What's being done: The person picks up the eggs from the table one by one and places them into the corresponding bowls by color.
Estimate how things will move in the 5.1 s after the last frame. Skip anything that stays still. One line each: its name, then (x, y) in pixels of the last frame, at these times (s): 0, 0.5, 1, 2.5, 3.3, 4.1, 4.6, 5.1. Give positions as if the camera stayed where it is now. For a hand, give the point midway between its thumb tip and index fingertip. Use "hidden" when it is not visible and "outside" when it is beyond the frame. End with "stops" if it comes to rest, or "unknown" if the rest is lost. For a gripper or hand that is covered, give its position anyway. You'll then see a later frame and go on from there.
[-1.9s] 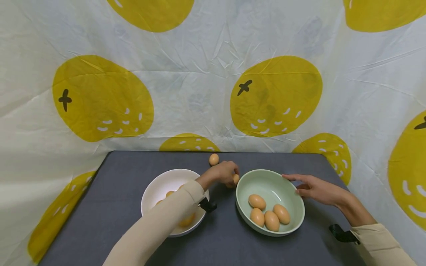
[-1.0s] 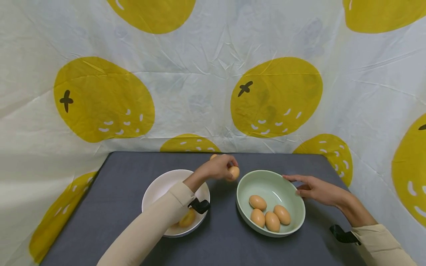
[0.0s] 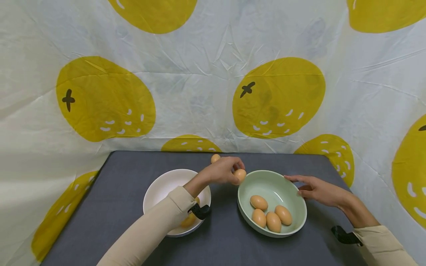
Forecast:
brown egg: (240, 176) (242, 182) (246, 187) (253, 195) (254, 199) stops
left hand: (246, 177) (249, 182) (253, 188) (260, 195) (261, 199) (261, 203) (260, 199) (250, 179)

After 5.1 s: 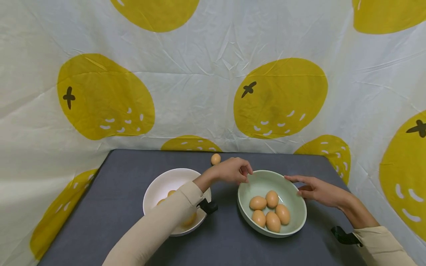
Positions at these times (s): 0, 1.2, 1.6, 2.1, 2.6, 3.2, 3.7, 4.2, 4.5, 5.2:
brown egg: (216, 160) hidden (214, 172) (215, 172) (221, 167) (228, 168) (234, 171) (241, 176) (245, 178) (254, 186)
left hand: (254, 180) (229, 159) (223, 169) (222, 171) (228, 166) (235, 168) (242, 170) (249, 175) (254, 178) (263, 187)

